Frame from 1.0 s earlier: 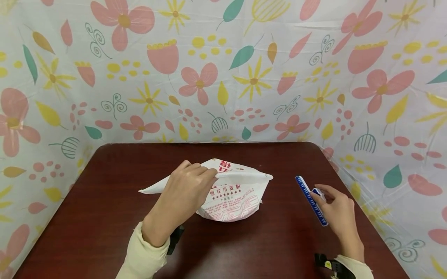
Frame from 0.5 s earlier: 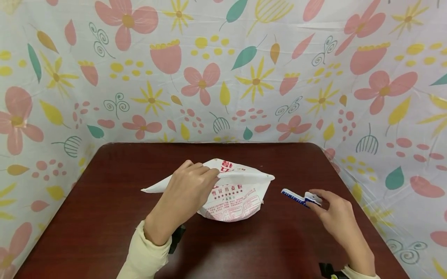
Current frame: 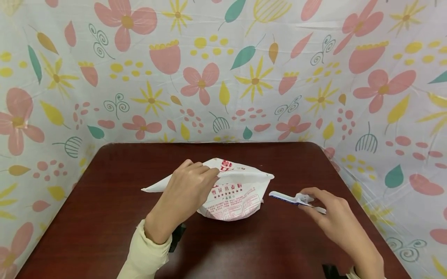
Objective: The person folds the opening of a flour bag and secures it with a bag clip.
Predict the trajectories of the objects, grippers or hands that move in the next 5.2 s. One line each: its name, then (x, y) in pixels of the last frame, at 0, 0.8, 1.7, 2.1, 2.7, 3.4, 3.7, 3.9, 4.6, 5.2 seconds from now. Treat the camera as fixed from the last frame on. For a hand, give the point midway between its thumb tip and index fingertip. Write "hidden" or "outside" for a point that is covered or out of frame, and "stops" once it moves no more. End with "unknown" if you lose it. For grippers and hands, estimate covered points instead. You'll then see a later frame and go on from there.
blue and white bag clip: (297, 200) (258, 190) (244, 175) (248, 168) (251, 159) (247, 163) (246, 166) (245, 166) (244, 171) (245, 174)
left hand: (217, 181) (217, 180) (223, 173) (223, 174) (222, 176) stops
right hand: (307, 203) (267, 191) (254, 177) (262, 172) (266, 165) (262, 169) (261, 171) (259, 170) (259, 175) (258, 179)

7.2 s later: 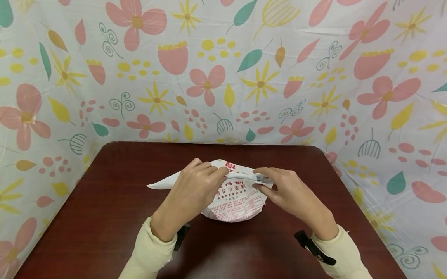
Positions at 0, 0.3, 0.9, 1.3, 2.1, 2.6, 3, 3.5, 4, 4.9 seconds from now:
white flour bag with red print: (229, 191) (229, 191) (229, 192) (231, 193) (227, 191) (225, 192) (226, 191) (230, 189) (232, 184) (230, 174)
blue and white bag clip: (250, 177) (249, 177) (250, 179) (255, 186) (259, 199) stops
left hand: (230, 178) (230, 178) (230, 181) (230, 188) (216, 214) (214, 212) (220, 209) (223, 205) (223, 197) (222, 185)
right hand: (261, 181) (262, 184) (261, 183) (271, 188) (279, 202) (269, 210) (263, 207) (261, 204) (260, 200) (258, 190)

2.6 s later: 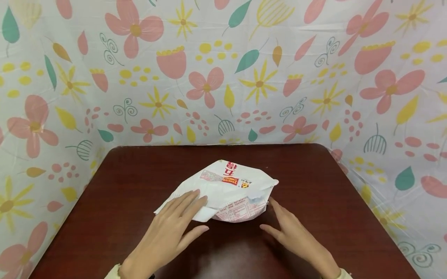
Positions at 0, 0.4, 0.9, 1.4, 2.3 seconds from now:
white flour bag with red print: (225, 191) (227, 191) (232, 190) (233, 184) (231, 175)
left hand: (214, 212) (220, 209) (225, 206) (224, 197) (223, 186)
right hand: (271, 209) (265, 206) (263, 204) (262, 199) (260, 190)

